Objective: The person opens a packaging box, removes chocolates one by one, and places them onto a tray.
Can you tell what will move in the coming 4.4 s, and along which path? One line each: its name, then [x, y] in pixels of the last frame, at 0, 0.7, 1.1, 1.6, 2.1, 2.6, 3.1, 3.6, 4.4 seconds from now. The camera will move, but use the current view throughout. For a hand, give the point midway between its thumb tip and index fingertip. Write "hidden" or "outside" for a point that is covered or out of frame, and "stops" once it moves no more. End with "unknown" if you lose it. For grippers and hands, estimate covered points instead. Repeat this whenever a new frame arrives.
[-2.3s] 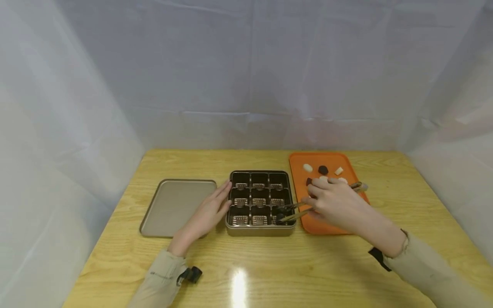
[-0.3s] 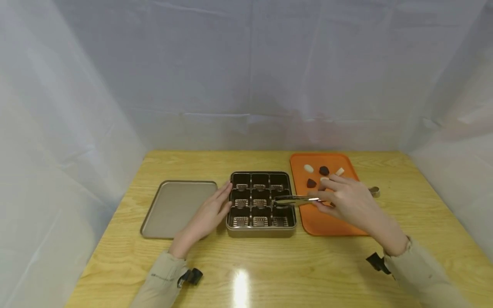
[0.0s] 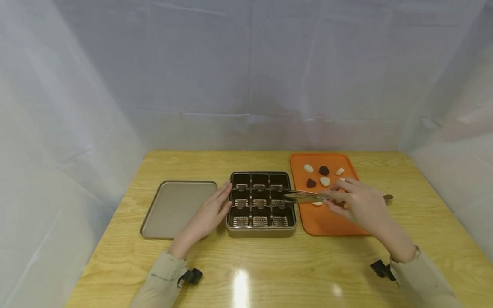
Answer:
metal tongs: [336, 197] [393, 201] [404, 210] [405, 214] [408, 212] [404, 206] [383, 198] [395, 185] [401, 198]
dark oval chocolate: [289, 200] [340, 188] [351, 198] [354, 202] stops
right hand: [314, 196] [367, 195] [375, 204] [378, 208] [377, 204] [376, 199] [361, 189] [376, 178] [387, 193]

